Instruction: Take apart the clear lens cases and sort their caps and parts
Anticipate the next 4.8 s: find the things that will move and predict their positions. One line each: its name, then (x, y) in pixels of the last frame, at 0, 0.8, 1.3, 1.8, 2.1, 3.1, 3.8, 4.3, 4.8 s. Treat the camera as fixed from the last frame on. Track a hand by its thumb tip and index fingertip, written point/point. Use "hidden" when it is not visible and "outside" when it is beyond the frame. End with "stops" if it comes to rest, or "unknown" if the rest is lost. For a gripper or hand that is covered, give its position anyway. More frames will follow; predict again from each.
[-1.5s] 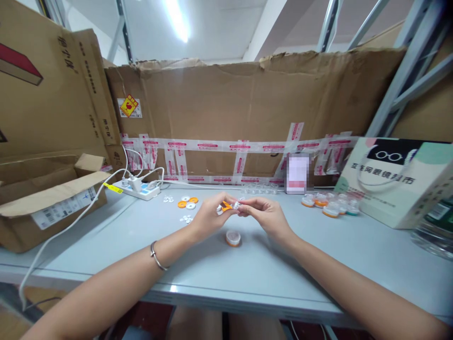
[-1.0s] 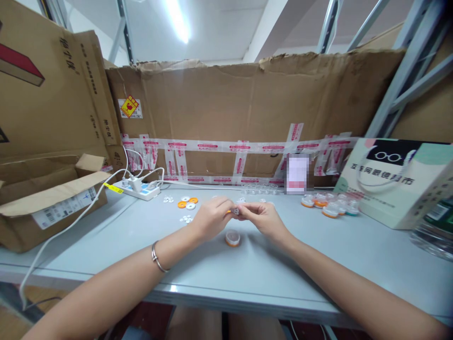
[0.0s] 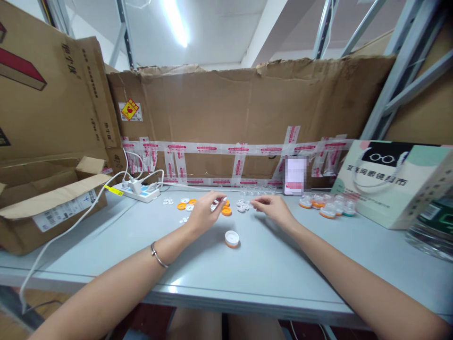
white lens holder: (224, 200) (232, 206) (235, 208) (234, 213) (234, 213) (228, 201) (234, 207) (272, 197) hidden
left hand: (226, 202)/(228, 199) (233, 207)/(232, 207) (234, 213)/(239, 205) (233, 213)/(237, 214) (233, 214)/(236, 215) (229, 206)/(232, 201) (231, 212)/(236, 206) (230, 212)/(234, 205) (232, 239)/(232, 228)
right hand: (250, 202)/(250, 204) (237, 210)/(232, 207) (237, 212)/(239, 209) (236, 211)/(231, 212) (235, 212)/(231, 214) (249, 201)/(248, 204) (237, 203)/(235, 207) (270, 195)/(271, 198) (264, 195)/(268, 197)

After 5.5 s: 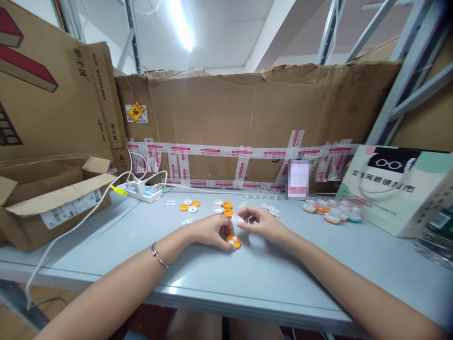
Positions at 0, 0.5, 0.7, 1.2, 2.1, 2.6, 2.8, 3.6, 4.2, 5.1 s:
white lens case cup: (237, 220) (228, 201) stops
small white gear: (231, 240) (231, 240) (231, 240) (230, 239) (230, 237) (192, 223) (192, 224) hidden hidden hidden
left hand: (233, 249)/(234, 240) (231, 250)/(232, 239) (231, 249)/(232, 238) (233, 245)/(231, 235) (229, 246)/(224, 243) (191, 217)/(194, 221) (188, 220)/(191, 223) (235, 242)/(233, 243) (231, 239)/(228, 243) (215, 222)/(217, 225)
right hand: (237, 225)/(236, 219) (226, 204)/(227, 202) (225, 203)/(227, 199) (236, 252)/(230, 234) (228, 250)/(235, 240) (228, 251)/(235, 240) (229, 251)/(235, 240) (228, 251)/(237, 240) (229, 249)/(237, 241) (229, 247)/(236, 239)

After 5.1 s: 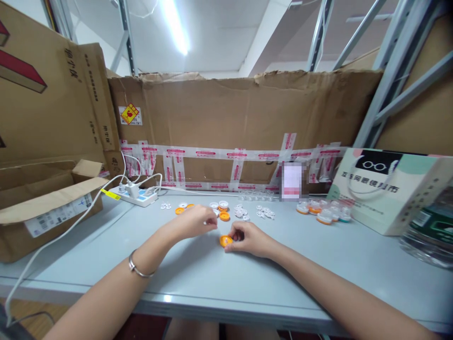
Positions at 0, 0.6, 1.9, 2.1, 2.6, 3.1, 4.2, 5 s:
orange lens case base: (226, 242) (228, 241) (226, 238) (227, 238) (229, 225) (196, 203) (186, 210) (186, 210)
white gear disc: hidden hidden hidden hidden (226, 238) (226, 238) (224, 237) (167, 192)
orange lens case base: (302, 211) (302, 211) (302, 211) (302, 211) (302, 211) (302, 211) (302, 211) (293, 223)
clear lens case lid: (302, 204) (302, 204) (302, 204) (302, 204) (302, 204) (302, 204) (302, 204) (294, 215)
left hand: (211, 226)/(212, 229) (228, 238)/(221, 238) unknown
right hand: (224, 251)/(231, 242) (225, 247)/(234, 242) (225, 247)/(230, 239) (226, 246)/(229, 239) (228, 230)/(230, 225) (231, 219)/(228, 212) (244, 207)/(247, 214) (288, 211)/(292, 212)

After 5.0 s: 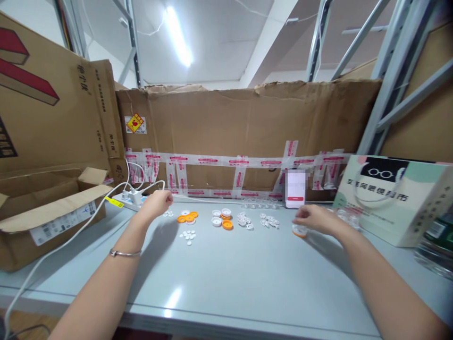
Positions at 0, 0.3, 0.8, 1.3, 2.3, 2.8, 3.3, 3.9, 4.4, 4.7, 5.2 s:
orange lens case base: (299, 233) (273, 251) (248, 250) hidden hidden hidden hidden hidden hidden hidden hidden
clear lens case lid: (300, 225) (273, 241) (248, 239) (238, 236) (235, 239) (234, 239) (236, 231) (231, 200) hidden hidden hidden
white lens case cup: (299, 230) (273, 247) (247, 246) (237, 243) (234, 245) stops
left hand: (168, 203)/(172, 204) (157, 213)/(161, 215) (186, 203)/(188, 200) (243, 250)/(233, 243) (235, 253)/(237, 245) (236, 255)/(233, 246) (238, 257)/(232, 249) (233, 256)/(230, 248) stops
right hand: (294, 220)/(298, 221) (270, 238)/(271, 235) (245, 243)/(245, 235) (232, 241)/(239, 233) (234, 244)/(230, 233) (233, 244)/(230, 226) (241, 226)/(238, 216) (233, 204)/(230, 196) (228, 213)/(230, 216) (230, 245)/(231, 247) (232, 240)/(227, 240)

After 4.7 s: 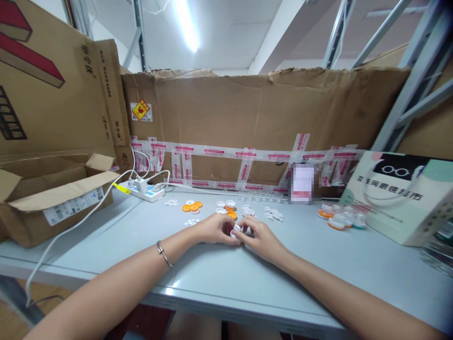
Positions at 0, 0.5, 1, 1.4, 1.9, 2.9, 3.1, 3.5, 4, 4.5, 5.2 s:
white lens holder: (237, 229) (239, 225) (247, 211) (243, 210) (244, 213) (246, 221) (241, 209) (237, 205) (240, 211) (241, 213) (244, 220)
left hand: (239, 244)/(235, 237) (238, 242)/(239, 237) (243, 217)/(248, 207) (247, 218)/(246, 214) (243, 217)/(248, 213) (242, 221)/(246, 220) (240, 213)/(244, 209) (236, 208)/(242, 206) (242, 213)/(241, 214) (241, 217)/(244, 214) (239, 221)/(240, 222)
right hand: (236, 233)/(237, 235) (238, 228)/(234, 228) (249, 214)/(245, 223) (248, 213)/(244, 219) (248, 214)/(242, 213) (245, 220)/(243, 223) (254, 210)/(252, 213) (258, 210)/(256, 213) (245, 213)/(239, 211) (245, 216)/(242, 214) (245, 216)/(239, 219)

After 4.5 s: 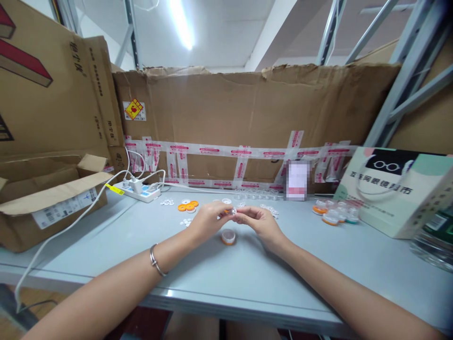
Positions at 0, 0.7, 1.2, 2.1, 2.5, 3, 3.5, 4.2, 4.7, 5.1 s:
white lens case cup: (229, 235) (229, 235) (229, 235) (229, 235) (229, 235) (229, 235) (230, 234) (237, 220) (213, 200) (216, 198)
white lens holder: (234, 212) (237, 218) (239, 217) (233, 214) (268, 200) hidden hidden hidden hidden hidden
left hand: (233, 216)/(237, 212) (232, 220)/(233, 221) (235, 219)/(237, 219) (234, 218)/(236, 217) (232, 216)/(236, 208) (229, 229)/(226, 226) (233, 248)/(229, 237) (231, 230)/(231, 218) (210, 202)/(211, 204) (212, 199)/(213, 201)
right hand: (236, 214)/(234, 213) (237, 215)/(231, 217) (237, 216)/(236, 219) (234, 214)/(233, 217) (267, 197)/(269, 206) (264, 199)/(276, 210) (229, 242)/(231, 234) (238, 225)/(241, 212) (237, 217)/(239, 207) (239, 223)/(237, 213)

